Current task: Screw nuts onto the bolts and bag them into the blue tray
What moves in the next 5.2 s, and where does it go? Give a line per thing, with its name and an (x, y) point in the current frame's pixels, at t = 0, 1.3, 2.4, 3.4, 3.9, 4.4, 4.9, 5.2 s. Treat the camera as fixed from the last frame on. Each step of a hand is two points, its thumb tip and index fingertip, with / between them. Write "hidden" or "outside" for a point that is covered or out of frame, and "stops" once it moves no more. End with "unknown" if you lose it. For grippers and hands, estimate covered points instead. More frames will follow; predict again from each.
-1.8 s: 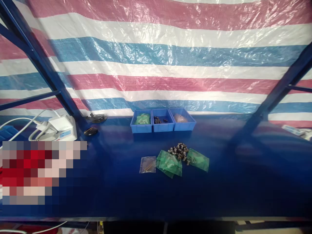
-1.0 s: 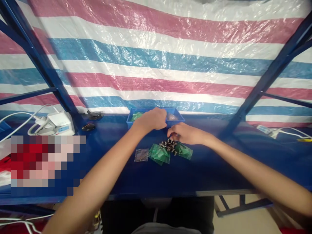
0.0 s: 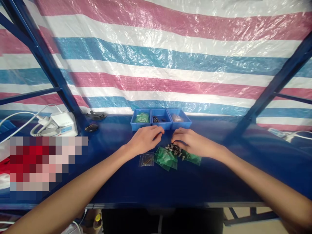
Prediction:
small black bolt with nut: (173, 143) (164, 130) (165, 131) (165, 129) (169, 122) hidden hidden hidden
small black bolt with nut: hidden hidden hidden hidden hidden (174, 140) (167, 132) (164, 133)
left hand: (161, 135)/(163, 135) (164, 131)/(162, 133) (163, 132)/(164, 134) (164, 128)/(161, 138) (160, 134)/(160, 136) (161, 136)/(162, 137) (162, 138)/(162, 137) (166, 137)/(161, 138)
right hand: (175, 142)/(173, 146) (166, 130)/(164, 131) (167, 132)/(166, 136) (168, 132)/(166, 133) (170, 123)/(169, 125) (178, 141)/(179, 145) (171, 133)/(166, 136) (168, 131)/(164, 134)

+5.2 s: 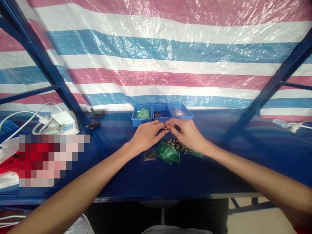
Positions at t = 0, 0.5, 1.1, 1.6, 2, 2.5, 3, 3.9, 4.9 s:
small black bolt with nut: (166, 127) (166, 126) (167, 127) (166, 128) (166, 129) (166, 127) (166, 126) (168, 109) hidden
left hand: (168, 131)/(162, 132) (166, 128)/(162, 130) (165, 128)/(163, 129) (166, 126)/(162, 136) (167, 129)/(161, 137) (167, 127)/(164, 137) (165, 128)/(166, 125) (158, 121)/(161, 120) (163, 132)/(165, 133)
right hand: (169, 125)/(165, 129) (169, 127)/(166, 129) (167, 126)/(168, 129) (167, 128)/(166, 131) (168, 130)/(167, 132) (168, 128)/(166, 132) (166, 127)/(168, 132) (169, 109)/(165, 109) (182, 137)/(179, 139)

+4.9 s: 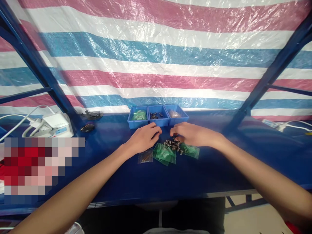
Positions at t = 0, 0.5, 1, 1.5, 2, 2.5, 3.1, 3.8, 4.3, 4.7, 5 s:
small black bolt with nut: (172, 136) (167, 134) (163, 132) (161, 128) (161, 128) (162, 129) (161, 129) (162, 128) (161, 128) (162, 128) (164, 122)
left hand: (159, 134)/(161, 135) (159, 135)/(161, 136) (162, 133)/(159, 135) (160, 128)/(159, 131) (162, 131)/(160, 129) (162, 130)/(160, 129) (163, 131)/(161, 132) (163, 130)/(159, 135) (161, 131)/(162, 129) (163, 129)/(160, 133) (159, 127)/(160, 126)
right hand: (178, 138)/(175, 140) (170, 134)/(170, 136) (166, 132)/(163, 133) (163, 131)/(161, 130) (163, 127)/(162, 131) (163, 131)/(162, 135) (162, 128)/(168, 136) (165, 129)/(162, 129) (163, 128)/(165, 133) (165, 129)/(162, 130) (166, 122)/(164, 124)

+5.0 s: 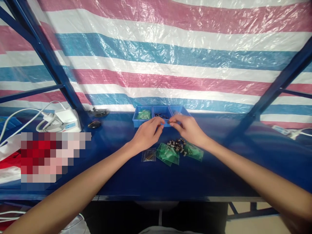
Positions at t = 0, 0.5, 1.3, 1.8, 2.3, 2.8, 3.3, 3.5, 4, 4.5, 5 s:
small black bolt with nut: hidden hidden (171, 134) (167, 132) (167, 130) stops
left hand: (164, 126)/(164, 126) (161, 129)/(161, 129) (163, 134)/(163, 134) (167, 134)/(163, 134) (166, 129)/(162, 134) (165, 131)/(162, 136) (167, 131)/(165, 129) (165, 128)/(166, 127) (165, 126)/(163, 134) (165, 131)/(165, 128) (165, 128)/(164, 130)
right hand: (170, 122)/(169, 123) (175, 127)/(174, 129) (174, 135)/(174, 138) (168, 132)/(168, 134) (167, 132)/(167, 135) (167, 130)/(165, 129) (167, 127)/(171, 135) (168, 127)/(170, 135) (167, 130)/(169, 132) (168, 129)/(169, 132) (169, 131)/(167, 130)

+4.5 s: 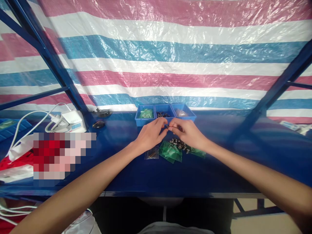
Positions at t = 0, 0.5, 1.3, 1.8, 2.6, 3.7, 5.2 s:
small black bolt with nut: (168, 127) (169, 126) (171, 112) hidden hidden hidden hidden
small black bolt with nut: hidden hidden hidden hidden (171, 135) (168, 128) (168, 125)
left hand: (168, 130)/(167, 127) (167, 127)/(166, 129) (168, 127)/(165, 130) (165, 129)/(165, 131) (166, 131)/(166, 132) (168, 130)/(164, 133) (169, 127)/(167, 129)
right hand: (170, 127)/(171, 131) (171, 129)/(169, 129) (172, 113)/(170, 113) (177, 133)/(173, 135) (174, 134)/(173, 139) (172, 127)/(168, 130) (172, 126)/(169, 128)

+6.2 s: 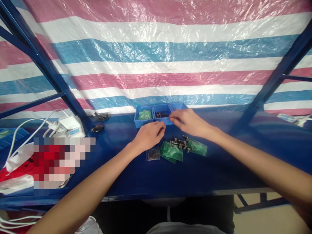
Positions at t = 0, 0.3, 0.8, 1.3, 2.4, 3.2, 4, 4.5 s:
small black bolt with nut: hidden hidden (171, 136) (168, 128) (166, 128) (167, 126) (167, 126) (169, 124)
right hand: (172, 119)/(169, 122) (179, 137)/(174, 140) (174, 135)/(174, 140) (170, 127)/(167, 131) (167, 129)/(169, 131) (167, 125)/(169, 129) (167, 127)/(168, 128) (172, 124)/(170, 125)

